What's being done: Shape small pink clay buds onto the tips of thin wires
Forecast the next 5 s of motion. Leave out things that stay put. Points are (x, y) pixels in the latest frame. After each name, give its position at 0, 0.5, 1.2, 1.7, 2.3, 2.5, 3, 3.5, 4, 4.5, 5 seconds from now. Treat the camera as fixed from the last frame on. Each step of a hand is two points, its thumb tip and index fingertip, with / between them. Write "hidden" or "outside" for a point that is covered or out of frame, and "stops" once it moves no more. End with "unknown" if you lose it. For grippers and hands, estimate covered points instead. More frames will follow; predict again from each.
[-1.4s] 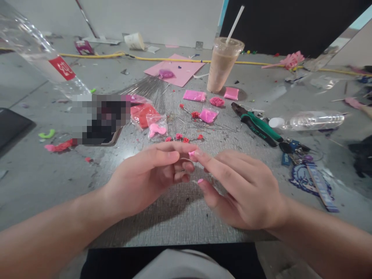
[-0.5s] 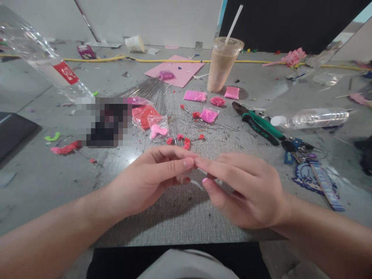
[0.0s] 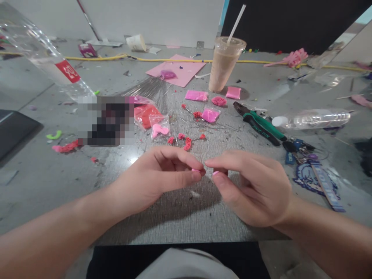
small pink clay bud: (195, 170) (195, 171) (197, 173) (197, 174) (196, 167) (197, 163) (199, 163) (201, 168) (200, 167) (201, 171) (207, 175)
left hand: (200, 178)/(198, 172) (205, 176)/(201, 174) (207, 180)/(202, 177) (208, 180)/(203, 178) (202, 171)/(197, 160) (202, 172)/(196, 160) (201, 174)/(200, 166) (201, 179)/(200, 173) (202, 178)/(202, 171) (203, 177)/(209, 181) (209, 178)/(212, 178)
right hand: (218, 172)/(208, 172) (219, 175)/(207, 173) (219, 177)/(208, 175) (218, 176)/(208, 176) (211, 178)/(200, 178) (212, 175)/(200, 171) (216, 177)/(204, 177) (221, 183)/(204, 185) (222, 185)/(199, 185) (227, 191)/(210, 192) (219, 183)/(218, 197)

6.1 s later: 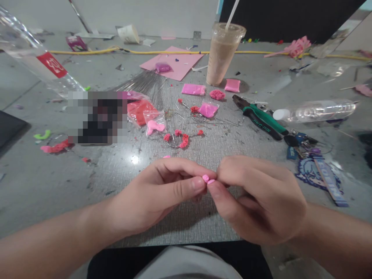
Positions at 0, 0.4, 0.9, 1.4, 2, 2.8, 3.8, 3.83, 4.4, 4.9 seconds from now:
small pink clay bud: (206, 178) (206, 179) (208, 174) (207, 181) (209, 188) (205, 189) (219, 255) (218, 258) outside (157, 124)
pink clay lump: (167, 157) (167, 157) (167, 157) (167, 157) (167, 157) (167, 157) (167, 157) (167, 157) (163, 165) hidden
left hand: (207, 182)/(212, 177) (205, 182)/(212, 177) (207, 183)/(222, 179) (210, 191)/(222, 186) (209, 193)/(224, 190) (207, 194)/(222, 199) (221, 268)/(230, 270) (221, 271)/(229, 271) outside (162, 130)/(165, 141)
right hand: (214, 182)/(221, 202) (214, 181)/(222, 200) (213, 178)/(219, 193) (215, 184)/(221, 200) (215, 191)/(228, 211) (204, 196)/(228, 210) (213, 144)/(219, 162) (212, 143)/(218, 161) (161, 176)/(173, 171) (174, 163)/(169, 170)

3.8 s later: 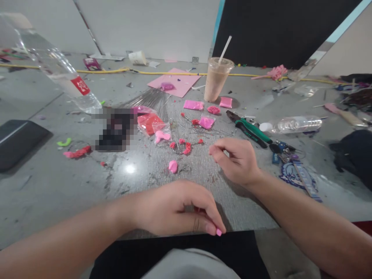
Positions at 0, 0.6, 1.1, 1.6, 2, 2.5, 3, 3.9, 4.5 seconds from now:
small pink clay bud: (219, 232) (214, 259) (175, 134) (181, 137) (183, 138) (181, 138) (183, 141) (186, 173) (186, 173)
left hand: (221, 235)/(226, 238) (212, 273)/(217, 274) (178, 139)/(178, 146) (183, 140)/(183, 146) (186, 140)/(186, 144) (184, 140)/(184, 143) (185, 144)/(183, 144) (189, 159)/(192, 160) (187, 157)/(185, 158)
right hand: (211, 148)/(216, 162) (169, 177)/(179, 173) (180, 166)/(176, 172) (182, 166)/(175, 170) (183, 165)/(179, 168) (183, 153)/(185, 160) (192, 143)/(194, 148) (198, 140)/(195, 140) (187, 156)/(178, 153)

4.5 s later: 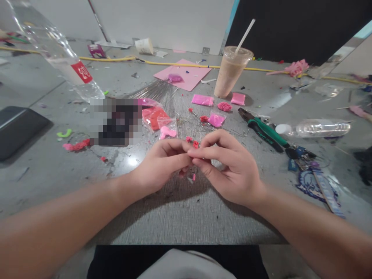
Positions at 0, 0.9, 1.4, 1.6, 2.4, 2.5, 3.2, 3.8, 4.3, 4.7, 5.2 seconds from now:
small pink clay bud: (194, 177) (194, 177) (194, 177) (194, 177) (194, 178) (195, 179) (205, 164) stops
left hand: (197, 159)/(195, 161) (197, 164)/(193, 167) (200, 167)/(200, 172) (194, 166)/(205, 167) (194, 176)/(194, 179) (194, 176)/(195, 181) (205, 165)/(209, 171) (204, 167)/(207, 175) (203, 168)/(209, 169) (202, 167)/(208, 167) (202, 167)/(206, 167)
right hand: (197, 159)/(188, 155) (193, 167)/(192, 161) (198, 172)/(193, 150) (207, 149)/(204, 145) (214, 138)/(211, 146) (218, 135)/(214, 143) (220, 170)/(213, 197) (214, 176)/(208, 186) (207, 172)/(204, 188) (204, 170)/(201, 186) (200, 173)/(200, 183)

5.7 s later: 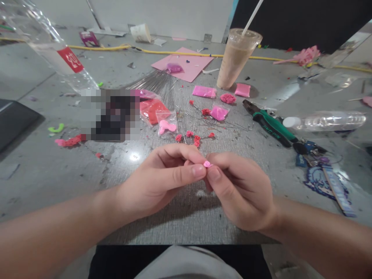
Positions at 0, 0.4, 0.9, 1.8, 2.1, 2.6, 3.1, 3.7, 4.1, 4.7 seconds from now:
small pink clay bud: (207, 164) (211, 167) (212, 177) (212, 178) (214, 180) (205, 183) (201, 186) stops
pink clay lump: hidden hidden hidden hidden hidden hidden (179, 161) (177, 160) (185, 153) (183, 149)
left hand: (206, 170)/(208, 167) (207, 174)/(211, 168) (211, 181)/(223, 178) (211, 183)/(223, 179) (213, 183)/(223, 187) (202, 179)/(206, 180) (185, 163)/(178, 159) (182, 163)/(178, 164) (185, 157)/(182, 159) (191, 152)/(187, 158)
right hand: (204, 174)/(206, 186) (207, 177)/(216, 194) (208, 184)/(229, 191) (207, 190)/(224, 191) (220, 173)/(226, 179) (218, 141)/(223, 151) (214, 141)/(217, 152) (197, 161)/(193, 164) (197, 159)/(190, 156) (198, 153)/(191, 156)

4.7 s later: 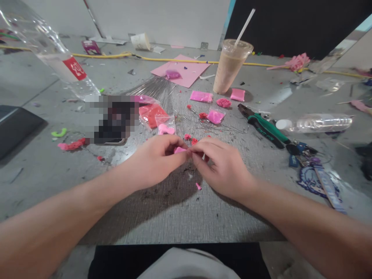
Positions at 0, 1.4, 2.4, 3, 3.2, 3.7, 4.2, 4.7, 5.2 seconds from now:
pink clay lump: (181, 151) (177, 162) hidden hidden hidden hidden (162, 165) (181, 158) (180, 158)
left hand: (188, 154)/(185, 160) (188, 166)/(178, 166) (193, 152)/(189, 162) (195, 155)/(186, 165) (193, 151)/(185, 161) (185, 147)/(179, 155) (158, 168)/(164, 168) (183, 162)/(185, 165) (182, 163)/(183, 165)
right hand: (195, 155)/(189, 158) (191, 154)/(191, 158) (190, 161)/(194, 162) (196, 158)/(188, 156) (197, 153)/(192, 153) (193, 151)/(191, 153) (191, 158)/(194, 166) (190, 164)/(186, 163) (195, 163)/(194, 168)

